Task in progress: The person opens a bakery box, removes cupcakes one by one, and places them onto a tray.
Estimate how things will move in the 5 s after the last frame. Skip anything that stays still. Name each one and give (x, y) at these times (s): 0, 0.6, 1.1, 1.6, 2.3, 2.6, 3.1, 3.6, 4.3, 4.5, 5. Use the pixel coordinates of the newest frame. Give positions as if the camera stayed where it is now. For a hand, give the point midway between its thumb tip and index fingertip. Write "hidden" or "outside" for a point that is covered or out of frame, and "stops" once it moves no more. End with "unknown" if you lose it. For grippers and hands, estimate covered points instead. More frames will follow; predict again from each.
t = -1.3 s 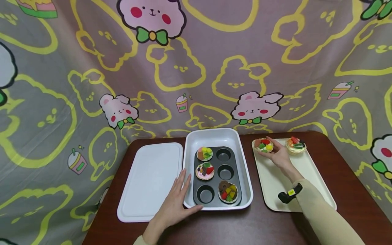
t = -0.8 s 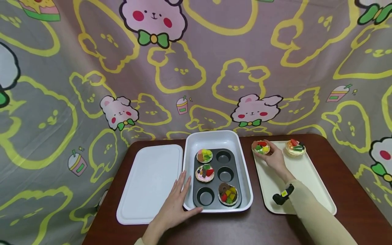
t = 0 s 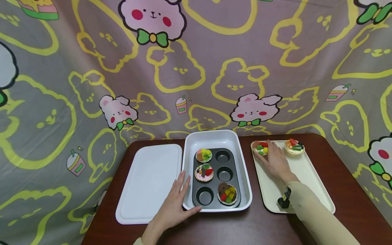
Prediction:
chocolate cupcake with fruit: (227, 194) (227, 194) (227, 194) (227, 194) (227, 194) (227, 194) (228, 194) (226, 192) (230, 180) (229, 178) (234, 170)
right hand: (262, 147) (253, 151) (232, 177) (223, 192) (224, 196) (224, 197) (225, 196) (224, 193) (226, 181) (227, 177) (233, 169)

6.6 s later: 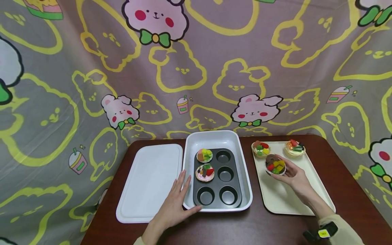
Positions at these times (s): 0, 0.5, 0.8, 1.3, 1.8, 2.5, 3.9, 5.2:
chocolate cupcake with fruit: (276, 165) (288, 166) (294, 166) (299, 168) stops
right hand: (274, 164) (285, 165) (292, 165) (298, 168) (300, 170) (301, 169) (230, 157) (201, 154)

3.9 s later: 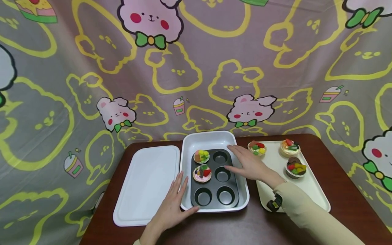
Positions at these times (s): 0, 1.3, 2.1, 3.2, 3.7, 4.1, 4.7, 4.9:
cupcake with yellow and green topping: (202, 157) (200, 156) (200, 156) (207, 150) (213, 144) (221, 143) (242, 149) (247, 153)
right hand: (227, 157) (198, 155) (200, 159) (205, 151) (210, 143) (219, 143) (240, 148) (246, 151)

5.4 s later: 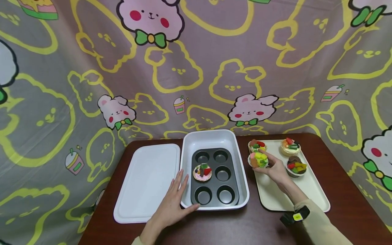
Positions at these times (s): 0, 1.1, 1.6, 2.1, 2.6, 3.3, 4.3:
right hand: (258, 159) (264, 162) (264, 163) (266, 159) (236, 163) (202, 171) (201, 171)

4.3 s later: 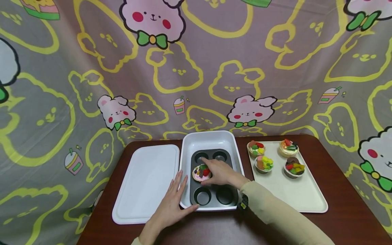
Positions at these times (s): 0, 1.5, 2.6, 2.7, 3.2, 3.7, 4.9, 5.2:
pink cream tart with strawberry: (202, 173) (203, 173) (208, 163) (209, 163) (216, 164) (226, 164) (272, 179) (283, 183)
right hand: (201, 171) (201, 174) (206, 163) (207, 163) (214, 163) (226, 163) (271, 179) (282, 184)

